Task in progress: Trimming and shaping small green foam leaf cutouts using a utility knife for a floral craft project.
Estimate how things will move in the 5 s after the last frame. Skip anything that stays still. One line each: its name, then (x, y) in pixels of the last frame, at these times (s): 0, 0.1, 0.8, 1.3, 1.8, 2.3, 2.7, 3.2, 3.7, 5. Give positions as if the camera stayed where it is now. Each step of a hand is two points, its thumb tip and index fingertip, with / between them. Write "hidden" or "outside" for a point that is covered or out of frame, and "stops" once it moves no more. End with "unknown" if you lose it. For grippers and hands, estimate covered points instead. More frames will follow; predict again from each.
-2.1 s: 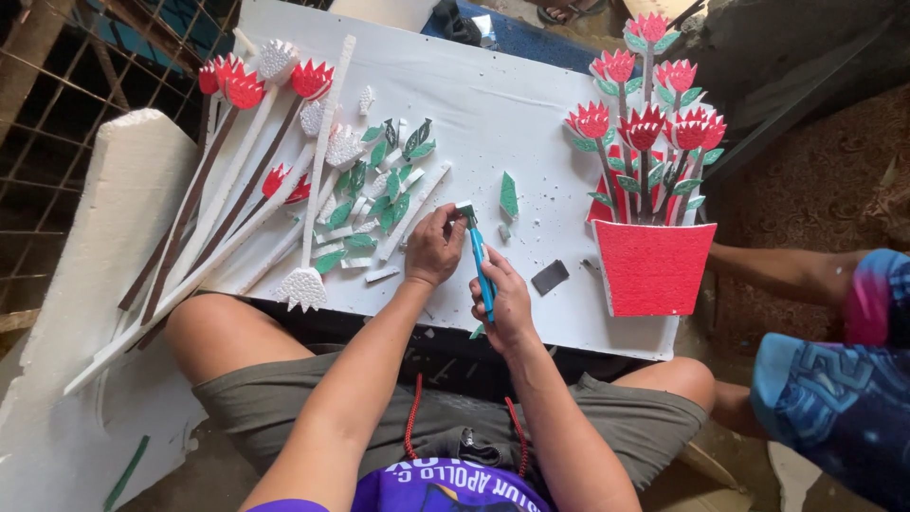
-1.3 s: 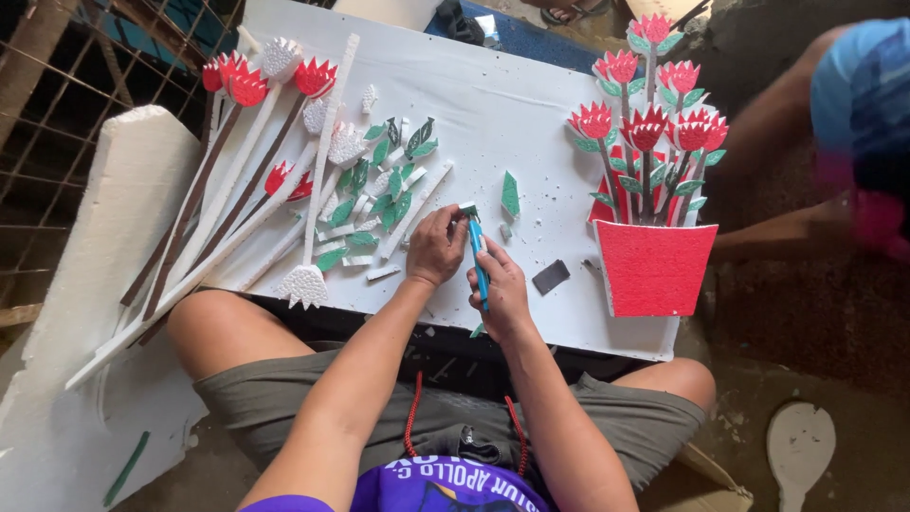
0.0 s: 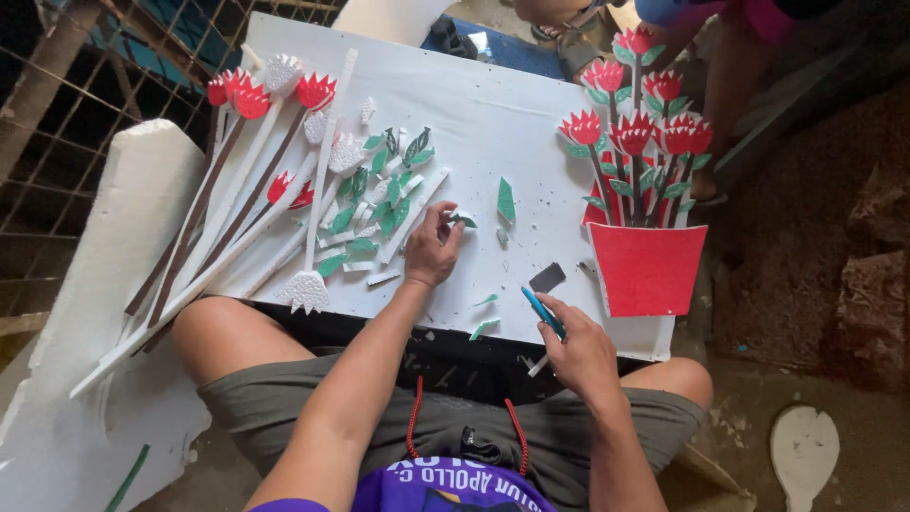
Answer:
blue utility knife: (543, 311) (525, 319) (482, 272) (478, 268) (473, 264) (473, 260) (473, 255) (515, 243) (499, 228) (512, 245)
small green foam leaf: (461, 219) (461, 220) (463, 216) (462, 216) (462, 215) (462, 218) (463, 217) (465, 220) (473, 238) (473, 234)
left hand: (461, 224)/(453, 209) (464, 225)/(457, 211) (464, 219)/(463, 212) (462, 219)/(460, 215) (461, 220)/(460, 215) (459, 222)/(461, 219) (459, 224)/(461, 218) (463, 219)/(460, 206) (473, 226)/(469, 217) (471, 237)/(473, 228)
right hand: (542, 325)/(535, 296) (525, 338)/(517, 308) (485, 268)/(483, 254) (485, 264)/(480, 253) (478, 262)/(475, 249) (476, 259)/(475, 245) (474, 258)/(475, 244) (499, 259)/(509, 245) (484, 246)/(494, 234) (500, 259)/(509, 248)

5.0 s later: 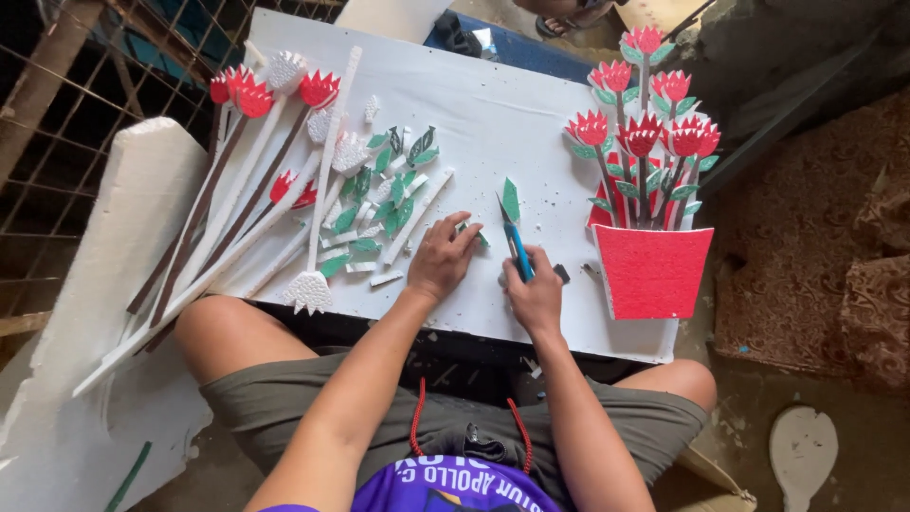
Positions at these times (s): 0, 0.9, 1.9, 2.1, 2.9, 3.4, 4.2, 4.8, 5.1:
blue utility knife: (518, 249) (506, 279) (500, 273) (501, 275) (528, 277) (521, 199) (506, 243) (511, 229) (532, 250)
small green foam leaf: (478, 236) (476, 234) (474, 235) (474, 233) (474, 234) (474, 227) (470, 197) stops
pointed green foam leaf: (510, 199) (510, 199) (510, 199) (510, 199) (510, 199) (507, 198) (485, 238) stops
left hand: (477, 239)/(478, 230) (477, 239)/(476, 238) (476, 239)/(476, 240) (475, 238)/(475, 239) (466, 247)/(471, 223) (469, 237)/(477, 216) (477, 247)/(474, 237) (479, 257)/(478, 231) (470, 251)/(477, 229)
right hand: (505, 263)/(514, 252) (507, 296)/(508, 264) (505, 295)/(506, 263) (504, 300)/(507, 266) (516, 293)/(526, 278) (504, 218)/(525, 208) (488, 262)/(502, 256) (489, 245)/(502, 246) (520, 260)/(528, 258)

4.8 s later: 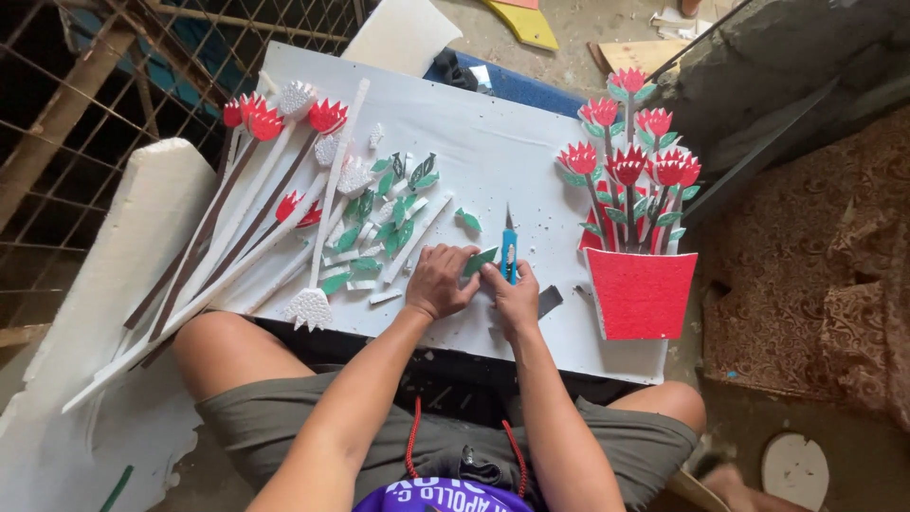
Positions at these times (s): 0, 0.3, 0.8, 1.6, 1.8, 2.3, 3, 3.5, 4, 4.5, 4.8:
blue utility knife: (509, 252) (529, 271) (508, 288) (494, 304) (498, 304) (485, 281) (487, 283) (486, 282) (485, 276) (505, 291) (495, 300)
pointed green foam leaf: (479, 260) (480, 260) (475, 258) (472, 260) (467, 256) (467, 247) stops
left hand: (477, 278)/(477, 253) (469, 272)/(476, 251) (470, 269)/(466, 248) (460, 257)/(477, 240) (463, 253)/(467, 227) (469, 249)/(457, 235) (470, 250)/(462, 242) stops
right hand: (488, 266)/(500, 267) (518, 281)/(525, 280) (505, 310)/(511, 278) (492, 325)/(497, 294) (497, 326)/(501, 294) (484, 306)/(490, 268) (489, 308)/(492, 270) (490, 305)/(489, 267) (491, 300)/(488, 263) (509, 298)/(511, 275) (499, 296)/(495, 279)

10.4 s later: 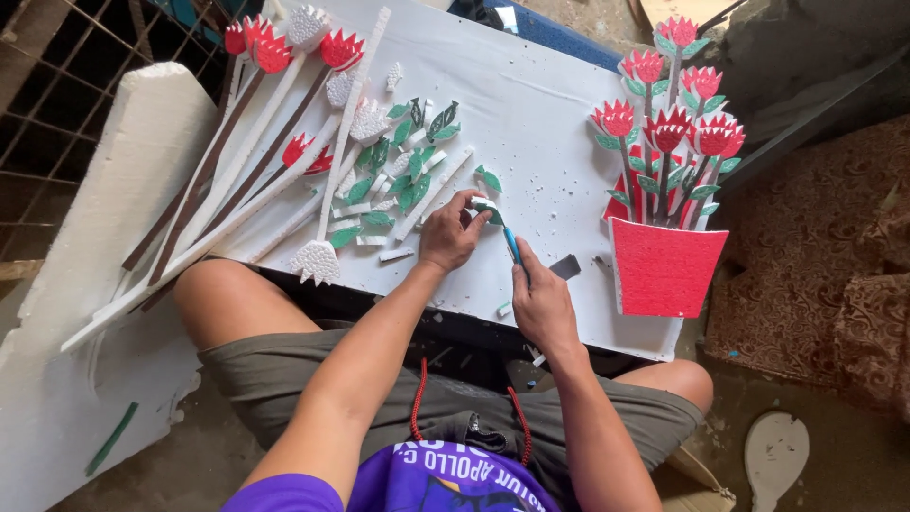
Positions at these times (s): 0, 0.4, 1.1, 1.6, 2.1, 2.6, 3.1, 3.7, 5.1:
blue utility knife: (512, 247) (511, 246) (510, 244) (509, 241) (509, 245) (505, 238) (507, 260) (554, 222) (547, 242)
pointed green foam leaf: (486, 210) (485, 210) (486, 209) (485, 209) (485, 209) (482, 207) (475, 202) (482, 221) (497, 227)
left hand: (487, 212)/(480, 201) (487, 212)/(480, 201) (488, 215)/(478, 200) (489, 217)/(478, 200) (488, 218)/(478, 201) (487, 216)/(477, 200) (484, 211)/(470, 196) (494, 227)/(483, 210) (494, 234)/(495, 224)
right hand: (517, 267)/(515, 237) (517, 270)/(516, 240) (516, 267)/(514, 237) (512, 263)/(511, 233) (513, 269)/(514, 238) (509, 260)/(510, 230) (513, 287)/(510, 257) (551, 240)/(545, 228) (535, 253)/(531, 251)

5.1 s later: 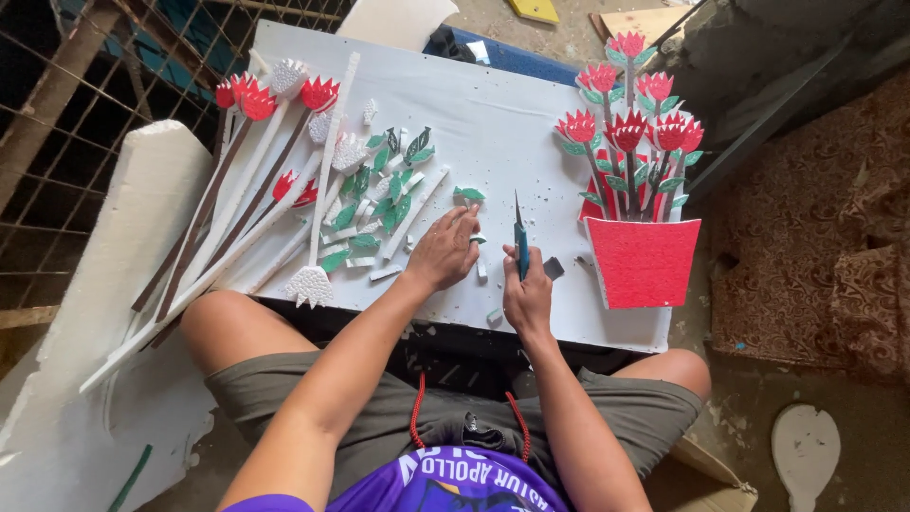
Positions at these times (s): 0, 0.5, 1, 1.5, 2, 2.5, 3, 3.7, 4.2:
blue utility knife: (520, 245) (510, 276) (515, 237) (500, 255) (490, 261) (488, 259) (487, 251) stops
pointed green foam leaf: (476, 238) (462, 259) (482, 246) (469, 227) stops
left hand: (474, 244)/(474, 235) (463, 267)/(459, 253) (483, 260)/(479, 244) (469, 227)/(467, 221) (470, 233)/(468, 225) stops
right hand: (510, 256)/(507, 255) (493, 287)/(492, 286) (484, 252)/(498, 249) (500, 278)/(509, 249) (491, 282)/(495, 250) (490, 284)/(492, 249) (492, 276)/(489, 244) (491, 276)/(489, 244) (488, 269)/(484, 238)

